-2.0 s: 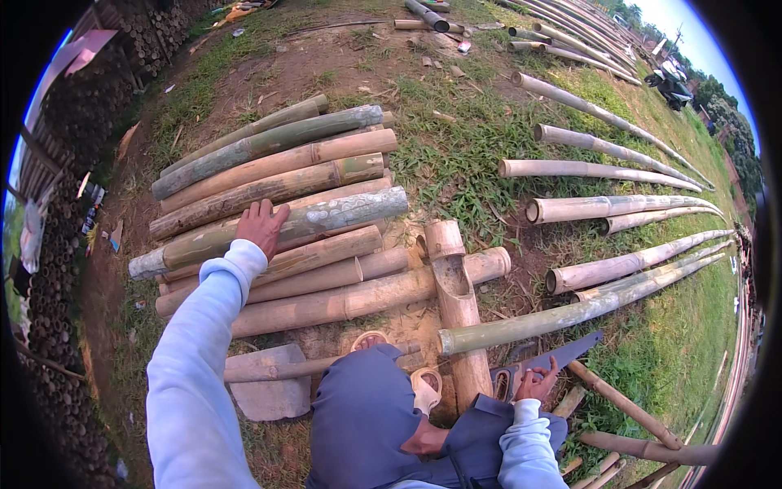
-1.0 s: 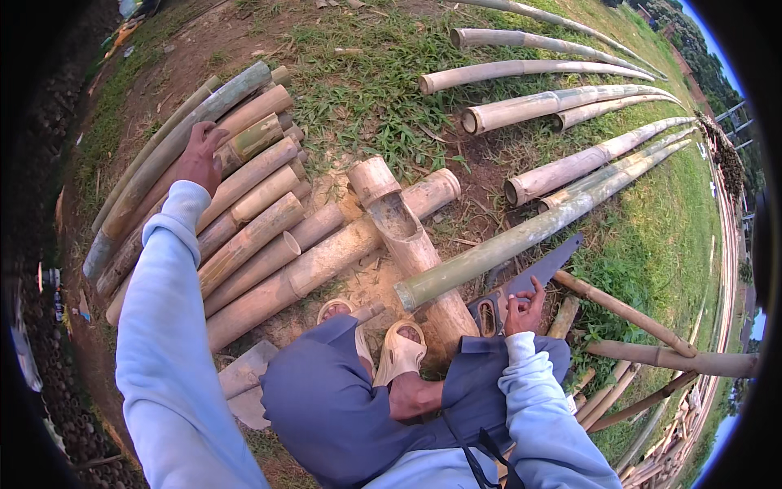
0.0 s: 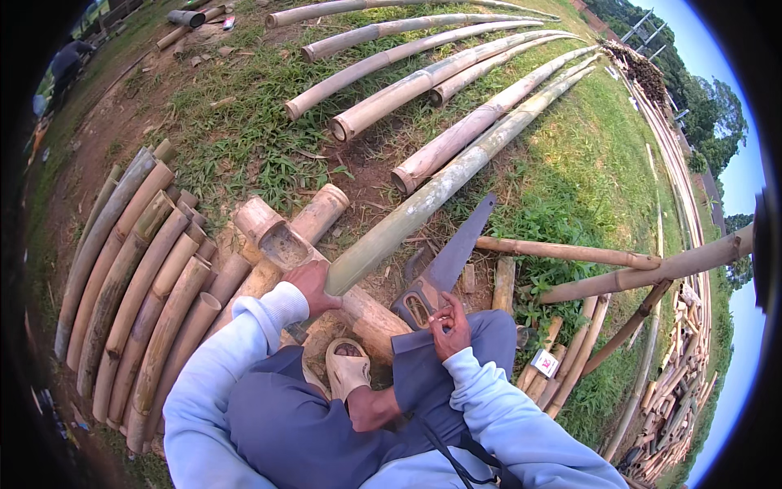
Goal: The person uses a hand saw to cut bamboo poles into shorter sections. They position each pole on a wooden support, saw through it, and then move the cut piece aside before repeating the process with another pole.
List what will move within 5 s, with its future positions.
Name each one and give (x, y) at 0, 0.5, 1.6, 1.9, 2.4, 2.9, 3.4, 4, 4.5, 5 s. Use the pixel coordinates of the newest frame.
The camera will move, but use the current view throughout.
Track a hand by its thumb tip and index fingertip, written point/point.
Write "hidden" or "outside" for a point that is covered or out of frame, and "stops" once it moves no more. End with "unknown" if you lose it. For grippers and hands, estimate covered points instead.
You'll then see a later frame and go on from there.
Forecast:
long green bamboo pole: (458, 172) (355, 193) (340, 237) (340, 237) (340, 237) (340, 237) (340, 237) (340, 237) (388, 201) (388, 212)
thin tan bamboo measuring stick: (195, 424) (195, 424) (184, 426) (182, 389) (210, 343) (217, 323) (222, 320) (232, 312) (227, 329) (231, 343)
left hand: (336, 303)/(323, 278) (186, 362)/(174, 329) (237, 421)/(196, 399) (224, 375)/(199, 357) (250, 329)/(227, 317) (264, 327)/(226, 297) (307, 292)/(272, 260) (310, 286)/(292, 264) (273, 322)/(257, 302) (256, 362)/(231, 324)
right hand: (431, 319)/(442, 293) (404, 323)/(407, 297) (320, 333)/(308, 326) (377, 257)/(360, 243) (395, 226)/(370, 202) (378, 220)/(357, 203) (379, 221)/(356, 204) (383, 222)/(357, 201) (423, 297)/(428, 291) (403, 317)/(414, 307)

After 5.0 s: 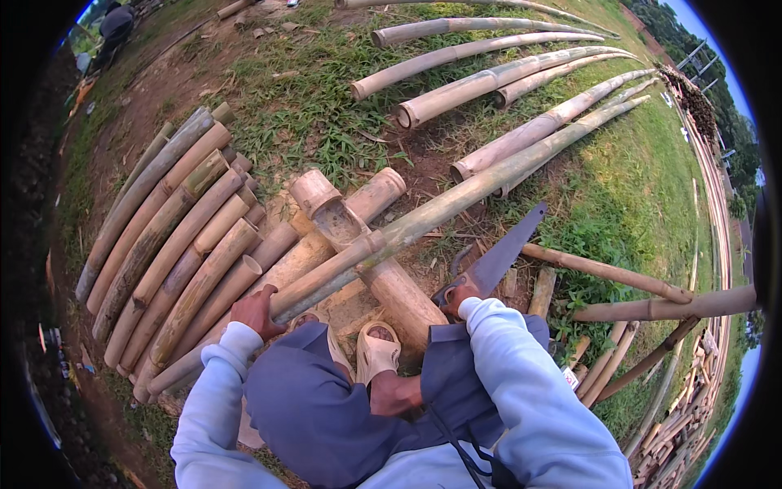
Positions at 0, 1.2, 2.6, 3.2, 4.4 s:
long green bamboo pole: (452, 202) (464, 205) (415, 243) (416, 235) (409, 240)
thin tan bamboo measuring stick: (271, 306) (259, 307) (252, 335) stops
hand saw: (492, 264) (536, 279) (372, 330) (351, 293) (405, 367)
left hand: (288, 330)/(269, 288) (309, 303)/(294, 282) (315, 326)/(281, 306) (314, 321)/(282, 299) (310, 325)/(281, 296)
right hand: (441, 310)/(453, 302) (516, 373)/(523, 370) (389, 389)/(394, 378) (386, 366)/(390, 361) (438, 433)/(430, 409)

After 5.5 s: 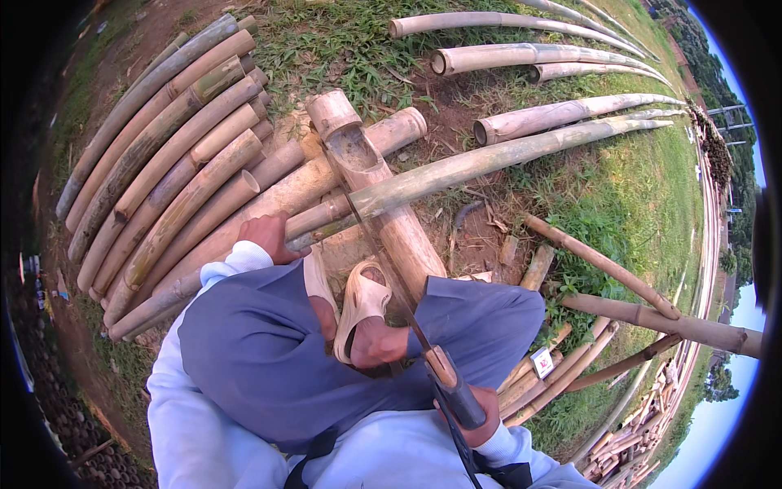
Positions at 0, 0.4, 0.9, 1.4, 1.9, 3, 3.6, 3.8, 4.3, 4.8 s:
thin tan bamboo measuring stick: (235, 257) (237, 252) (236, 254) (232, 254) (233, 251) (203, 241) stops
hand saw: (403, 306) (393, 274) (379, 251) (364, 225) (361, 213) (362, 208) (389, 266) (367, 221) (368, 225) (363, 248)
left hand: (312, 254)/(283, 221) (312, 252)/(284, 219) (312, 251)/(282, 215) (312, 253)/(282, 218) (310, 250)/(285, 218) (270, 252)/(260, 228) (266, 251)/(258, 226) (265, 249)/(256, 223) (267, 259)/(254, 229) (261, 267)/(250, 235)
right hand: (432, 394)/(430, 374) (412, 364)/(411, 348) (403, 344)/(406, 335) (392, 321)/(397, 315) (384, 295)/(388, 288) (385, 297)/(389, 289) (417, 356)/(416, 342) (392, 315)/(396, 307) (394, 312)/(397, 303) (393, 342)/(394, 324)

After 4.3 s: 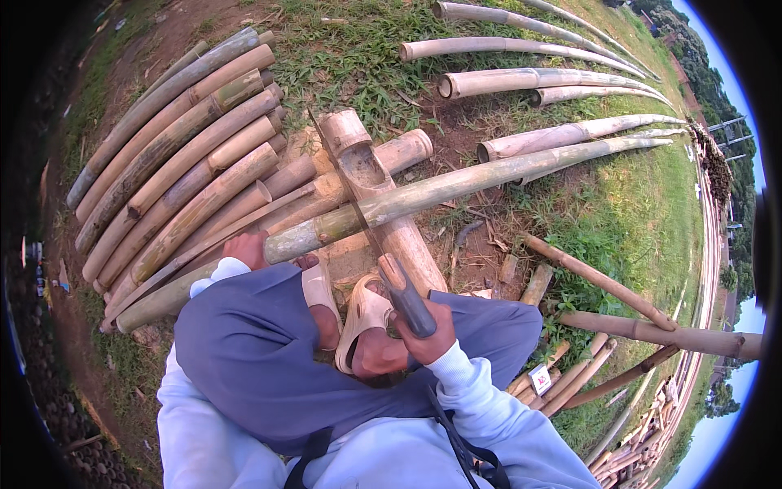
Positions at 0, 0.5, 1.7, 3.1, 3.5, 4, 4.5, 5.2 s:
hand saw: (371, 236) (366, 258) (378, 270) (394, 299) (361, 223) (364, 234) (380, 271) (359, 217)
right hand: (394, 319)/(397, 311) (392, 348)/(394, 331) (404, 359)/(406, 347) (422, 395)/(422, 380) (382, 307)/(388, 303) (394, 322)/(397, 314) (413, 358)/(411, 346) (376, 292)/(381, 287)

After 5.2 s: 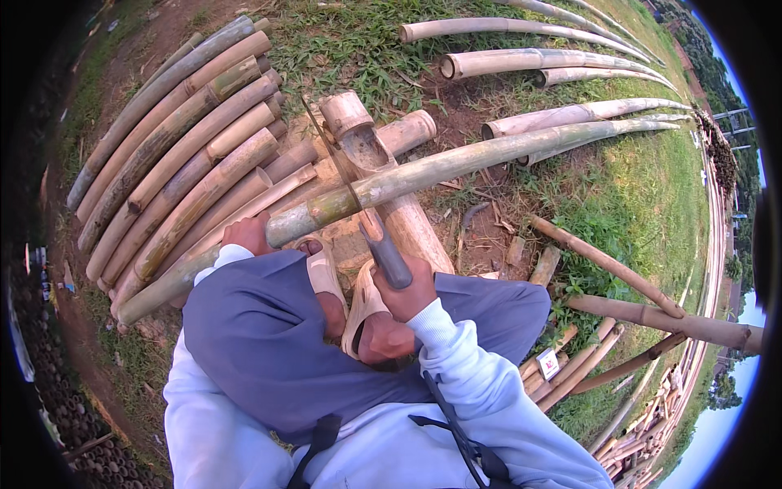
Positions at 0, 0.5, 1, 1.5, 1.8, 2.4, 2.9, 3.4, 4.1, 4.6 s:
hand saw: (358, 200) (371, 241) (388, 269) (403, 300) (365, 219) (364, 233) (362, 217) (360, 212) (380, 262) (360, 228)
right hand: (378, 277)/(383, 271) (406, 332)/(405, 319) (423, 359)/(422, 345) (433, 382)/(432, 364) (388, 302)/(392, 291) (394, 317)/(397, 304) (384, 297)/(387, 285) (379, 283)/(382, 276) (409, 347)/(409, 330) (389, 304)/(392, 293)

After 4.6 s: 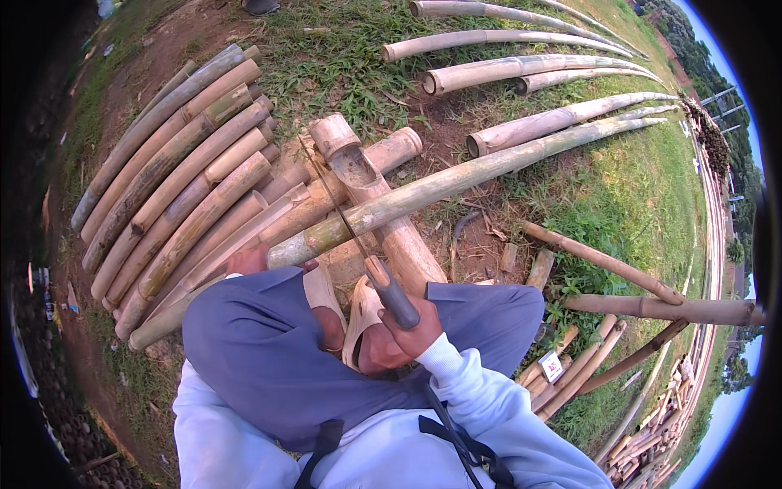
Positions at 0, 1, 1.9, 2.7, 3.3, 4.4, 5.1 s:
long green bamboo pole: (428, 189) (435, 191) (512, 163) (512, 163) (512, 163) (512, 163) (549, 151)
hand saw: (358, 242) (354, 224) (417, 231) (502, 224) stops
short green bamboo section: hidden hidden (241, 273) (221, 271) (131, 105) (168, 90) hidden
left hand: (276, 270)/(266, 253) (281, 269)/(270, 252) (250, 265)/(239, 252) (268, 262)/(253, 238) (159, 94)/(161, 74) (277, 126)/(281, 122) (407, 230)/(394, 197)
right hand: (389, 315)/(391, 305) (379, 296)/(381, 286) (442, 331)/(448, 324) (463, 265)/(472, 249) (468, 269)/(482, 244) (466, 270)/(481, 248) (458, 261)/(481, 241)

